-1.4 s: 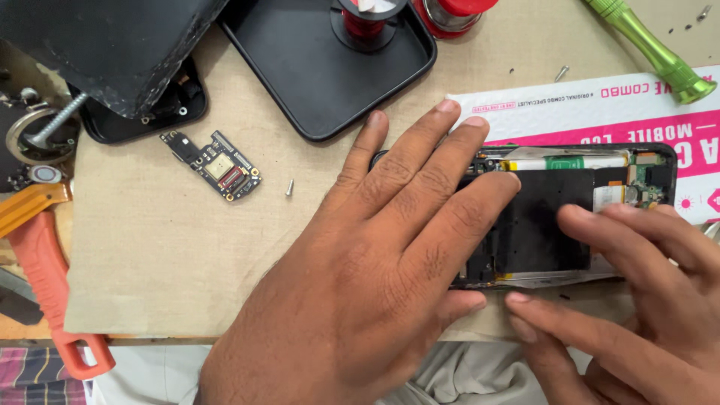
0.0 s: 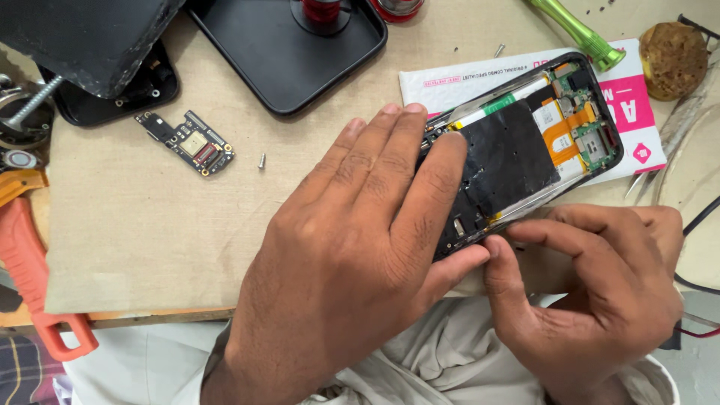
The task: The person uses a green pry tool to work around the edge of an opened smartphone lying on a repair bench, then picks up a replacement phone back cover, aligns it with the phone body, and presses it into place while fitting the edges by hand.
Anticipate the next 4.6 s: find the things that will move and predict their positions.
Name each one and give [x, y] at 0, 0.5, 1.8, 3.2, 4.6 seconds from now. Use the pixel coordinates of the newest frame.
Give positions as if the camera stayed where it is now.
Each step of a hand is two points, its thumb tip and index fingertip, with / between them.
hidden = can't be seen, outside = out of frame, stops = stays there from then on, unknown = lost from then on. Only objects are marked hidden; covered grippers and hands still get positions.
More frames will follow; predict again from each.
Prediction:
black smartphone with open back: [495, 166] [494, 165] [497, 158] [500, 157] [499, 140]
left hand: [495, 259]/[447, 135] [493, 259]/[444, 136] [490, 266]/[453, 148] [495, 259]/[456, 154] [428, 191]/[418, 71]
right hand: [496, 238]/[523, 235] [493, 238]/[518, 233] [513, 234]/[546, 240] [506, 236]/[547, 238] [552, 133]/[569, 66]

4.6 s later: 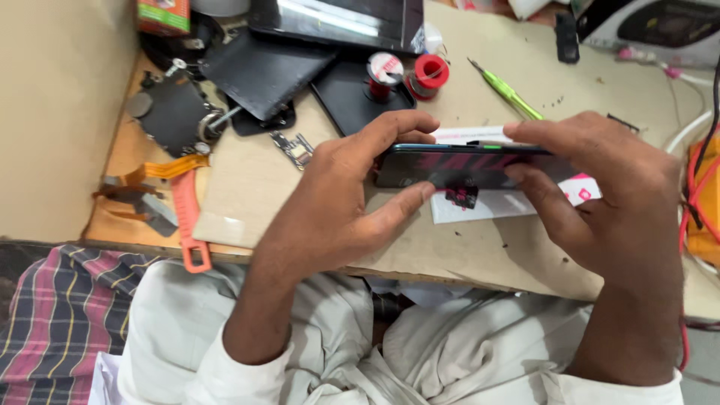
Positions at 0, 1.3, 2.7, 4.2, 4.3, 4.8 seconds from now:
left hand: [434, 192]/[432, 123] [406, 156]/[411, 117] [405, 157]/[411, 113] [406, 156]/[411, 113] [407, 156]/[413, 112] [388, 141]/[416, 117]
right hand: [513, 170]/[515, 128] [505, 153]/[498, 117] [500, 171]/[498, 115] [514, 156]/[509, 124] [522, 163]/[512, 125] [521, 150]/[510, 126]

